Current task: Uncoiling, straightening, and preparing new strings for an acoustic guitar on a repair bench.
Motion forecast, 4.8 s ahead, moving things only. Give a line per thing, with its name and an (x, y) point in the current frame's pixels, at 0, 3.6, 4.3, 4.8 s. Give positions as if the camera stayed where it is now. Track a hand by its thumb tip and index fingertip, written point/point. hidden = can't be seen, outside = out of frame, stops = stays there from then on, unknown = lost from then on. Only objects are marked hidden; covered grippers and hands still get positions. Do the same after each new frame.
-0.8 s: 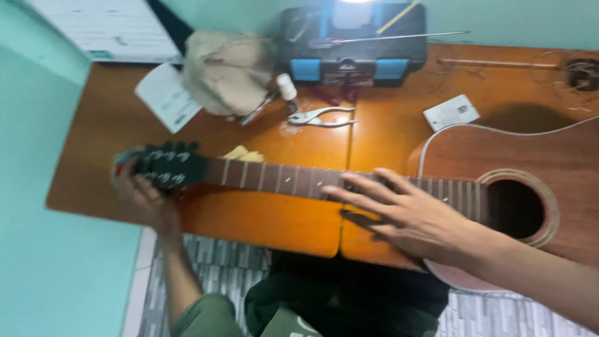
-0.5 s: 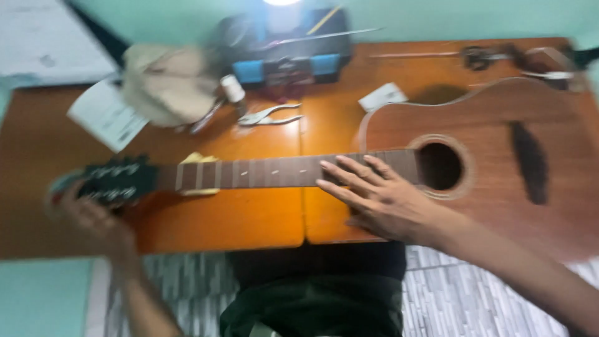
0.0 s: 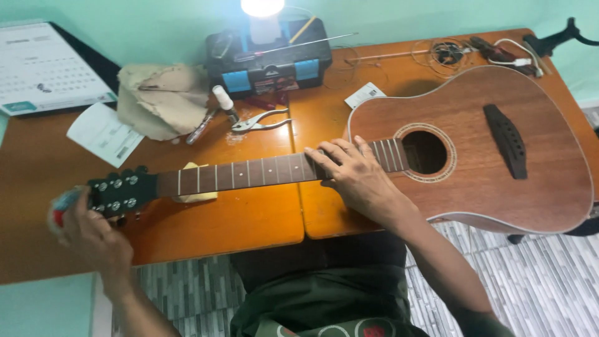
right hand: (336, 175)/(309, 150) (493, 47)/(508, 41) (291, 171)/(247, 142) (444, 56)/(448, 52)

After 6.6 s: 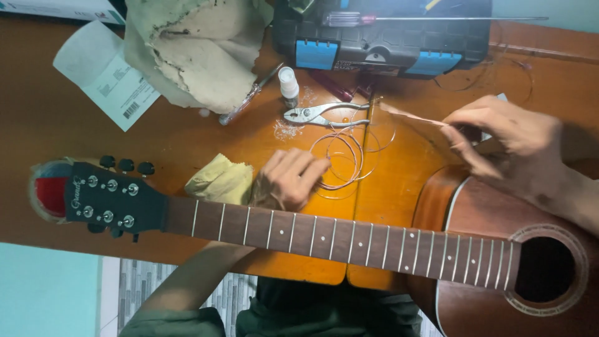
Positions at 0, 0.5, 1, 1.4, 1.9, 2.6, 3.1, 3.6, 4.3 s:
thick bronze guitar string coil: (426, 120) (438, 139) (424, 152) (421, 150) (420, 149) (418, 143) stops
thin bronze guitar string coil: (335, 168) (334, 166) (332, 163) (333, 162) (333, 159) (330, 162) (331, 157) (340, 161) (345, 159)
bunch of fine steel string coils: (344, 161) (337, 159) (335, 154) (338, 155) (336, 153) (331, 156) (323, 150) (314, 147) (303, 151)
left hand: (325, 162)/(329, 163) (335, 151)/(329, 145) (310, 134)/(314, 140) (328, 168)/(339, 158) (318, 159)/(327, 133) (327, 186)/(319, 171) (321, 168)/(318, 132) (327, 163)/(319, 126) (299, 131)/(308, 109)
right hand: (443, 130)/(447, 125) (435, 128)/(433, 119) (428, 141)/(400, 124) (400, 159)/(382, 153) (401, 158)/(383, 149) (365, 157)/(360, 154) (385, 153)/(358, 161) (383, 137)/(350, 131) (349, 127)/(344, 117)

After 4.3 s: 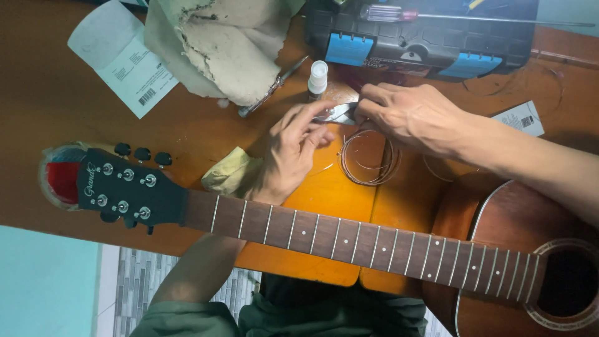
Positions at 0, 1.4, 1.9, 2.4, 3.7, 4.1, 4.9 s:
medium bronze guitar string coil: (369, 156) (360, 156) (356, 154) (355, 156) (359, 150) stops
thin bronze guitar string coil: (367, 158) (355, 156) (353, 156) (352, 158) (354, 195) stops
bunch of fine steel string coils: (326, 148) (323, 151) (323, 149) (317, 149) (312, 137) (304, 139) (290, 142)
left hand: (323, 126)/(334, 104) (313, 116)/(330, 99) (311, 113)/(328, 99) (306, 125)/(325, 113) (336, 142)/(338, 121) (326, 170)/(323, 153) (284, 116)/(298, 113)
right hand: (371, 125)/(367, 115) (367, 159)/(368, 152) (372, 158)/(359, 153) (360, 156)/(373, 148) (352, 132)/(349, 120) (307, 210)/(279, 124) (394, 171)/(350, 165)

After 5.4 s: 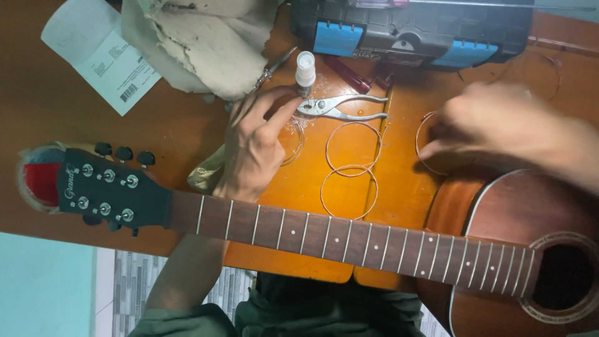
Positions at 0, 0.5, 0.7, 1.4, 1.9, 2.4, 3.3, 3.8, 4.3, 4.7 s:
thick bronze guitar string coil: (446, 143) (441, 151) (481, 157) outside outside outside outside outside outside outside
bunch of fine steel string coils: (284, 140) (286, 133) (284, 138) (279, 161) stops
left hand: (264, 120)/(297, 95) (283, 116)/(309, 111) (295, 170)/(307, 146) outside outside outside outside outside outside outside
right hand: (422, 160)/(473, 143) (408, 150)/(423, 139) (457, 123)/(467, 114) outside outside outside outside outside outside outside

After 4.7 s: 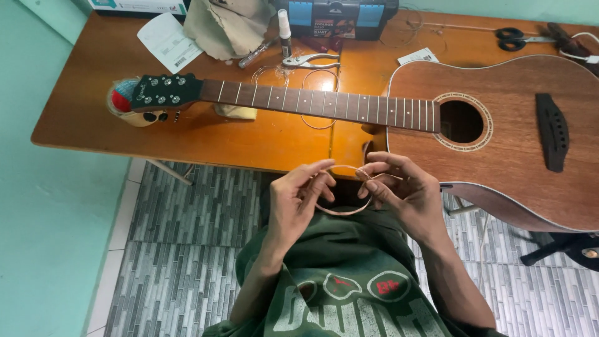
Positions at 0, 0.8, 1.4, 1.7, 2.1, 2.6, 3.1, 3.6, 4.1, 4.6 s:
thick bronze guitar string coil: (342, 190) (330, 189) (343, 194) (344, 200) (345, 197) (343, 191) (344, 198) (336, 211) (328, 233) (328, 195)
left hand: (323, 174)/(332, 161) (313, 174)/(319, 162) (325, 175)/(340, 167) (322, 176)/(334, 157) (326, 177)/(338, 175) (316, 172)/(321, 169) (332, 183)/(341, 180) (333, 195)/(342, 195) (327, 181)/(339, 165) (325, 198)/(330, 168)
right hand: (367, 186)/(370, 154) (350, 203)/(350, 193) (337, 195)/(334, 178) (370, 190)/(377, 170) (355, 181)/(345, 177) (374, 176)/(372, 150) (368, 177)/(348, 150) (365, 217)/(346, 224) (359, 218)/(347, 214) (352, 191)/(348, 183)

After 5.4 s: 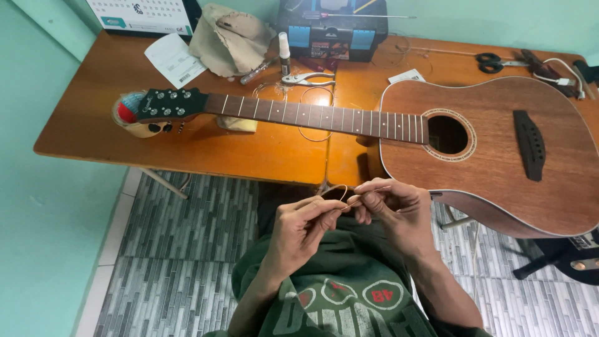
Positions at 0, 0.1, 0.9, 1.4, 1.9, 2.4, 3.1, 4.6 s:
thick bronze guitar string coil: (337, 198) (340, 197) (344, 200) (354, 215) (359, 225) stops
left hand: (339, 207)/(350, 208) (337, 206)/(349, 206) (337, 207)/(348, 203) (345, 222)/(360, 218) (358, 238)/(374, 238) (361, 243)/(377, 236) (362, 238)/(372, 252) (358, 238)/(375, 246)
right hand: (362, 192)/(357, 189) (361, 192)/(356, 190) (367, 212)/(377, 176) (360, 202)/(361, 219) (367, 207)/(373, 234) (368, 208)/(374, 234) (369, 210)/(379, 238) (369, 216)/(382, 241)

